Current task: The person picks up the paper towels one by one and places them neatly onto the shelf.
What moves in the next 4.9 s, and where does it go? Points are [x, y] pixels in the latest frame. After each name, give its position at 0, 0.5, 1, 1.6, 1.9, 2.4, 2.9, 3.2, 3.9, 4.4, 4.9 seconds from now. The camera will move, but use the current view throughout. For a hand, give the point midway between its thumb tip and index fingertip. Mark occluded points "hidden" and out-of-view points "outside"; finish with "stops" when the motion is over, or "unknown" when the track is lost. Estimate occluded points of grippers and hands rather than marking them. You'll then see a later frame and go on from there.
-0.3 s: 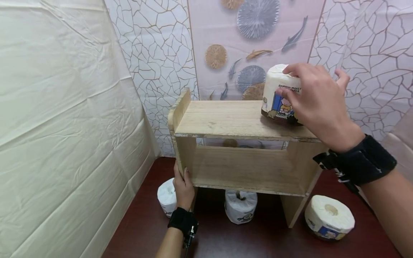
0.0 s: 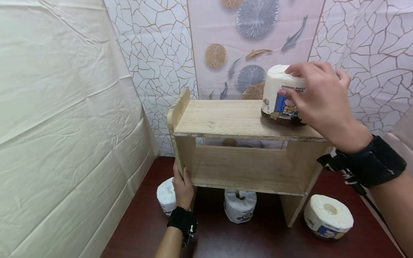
cream toilet paper roll with colorful cartoon wrapper: [288, 95] [287, 97] [292, 101] [296, 103] [298, 104] stops
left hand: [186, 161] [186, 161] [186, 162] [187, 163] [188, 164] [188, 165] [189, 164] [188, 163] [189, 161] [191, 172] [188, 187]
right hand: [286, 82] [289, 87] [295, 93] [301, 95] [326, 89] [338, 116] [323, 141] [317, 146] [316, 149] stops

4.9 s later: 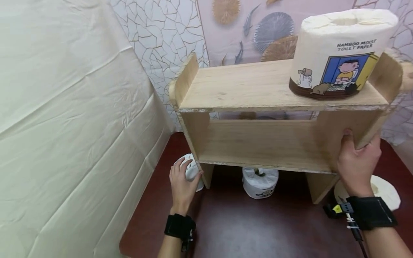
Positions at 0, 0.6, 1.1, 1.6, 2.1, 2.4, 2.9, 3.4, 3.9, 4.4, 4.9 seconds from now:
white toilet paper roll with black cartoon figure: [188, 172] [188, 173] [188, 172] [188, 172] [186, 175] [186, 176] [184, 176] [181, 178] [178, 177] [175, 172] [173, 169]
left hand: [201, 166] [196, 174] [198, 173] [199, 173] [196, 173] [196, 173] [194, 174] [188, 176] [184, 174] [181, 169] [177, 165]

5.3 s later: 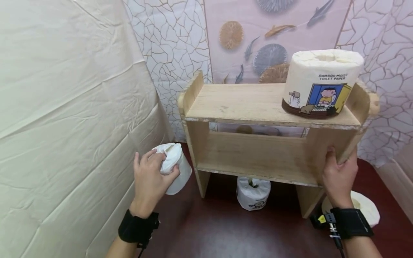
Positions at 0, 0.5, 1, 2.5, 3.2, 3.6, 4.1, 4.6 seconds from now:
white toilet paper roll with black cartoon figure: [172, 168] [171, 160] [171, 155] [190, 123] [207, 104] [220, 91] [221, 88] [223, 86]
left hand: [175, 163] [170, 151] [169, 144] [198, 112] [216, 91] [230, 80] [232, 78] [233, 76]

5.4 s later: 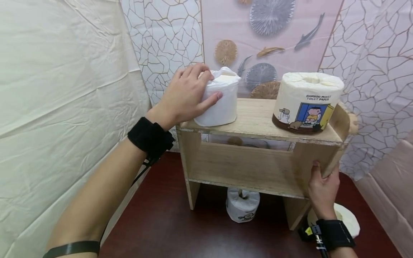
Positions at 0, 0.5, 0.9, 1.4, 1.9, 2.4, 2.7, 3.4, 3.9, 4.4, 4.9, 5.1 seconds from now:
white toilet paper roll with black cartoon figure: [215, 97] [215, 97] [213, 97] [212, 97] [212, 97] [212, 96] [214, 96] [223, 89] [225, 95] stops
left hand: [221, 87] [234, 75] [236, 89] [237, 85] [236, 83] [238, 90] [238, 94] [236, 88] [235, 93] [230, 95] [234, 81] [237, 67]

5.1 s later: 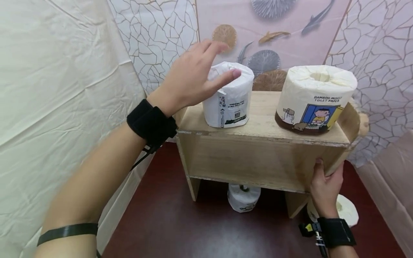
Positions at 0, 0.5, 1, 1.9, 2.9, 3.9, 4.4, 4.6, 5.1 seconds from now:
white toilet paper roll with black cartoon figure: [227, 95] [227, 95] [226, 96] [225, 96] [224, 93] [217, 97] stops
left hand: [237, 63] [253, 68] [255, 88] [250, 82] [238, 80] [226, 88] [229, 83] [234, 75] [240, 79]

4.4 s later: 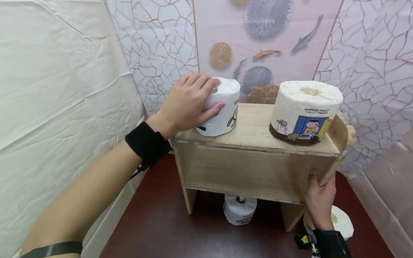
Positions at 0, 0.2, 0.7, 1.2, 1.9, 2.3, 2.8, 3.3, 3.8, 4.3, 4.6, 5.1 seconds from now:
left hand: [225, 94] [229, 86] [236, 90] [240, 99] [237, 95] [239, 96] [236, 97] [229, 99] [227, 101] [226, 103] [229, 99] [220, 94]

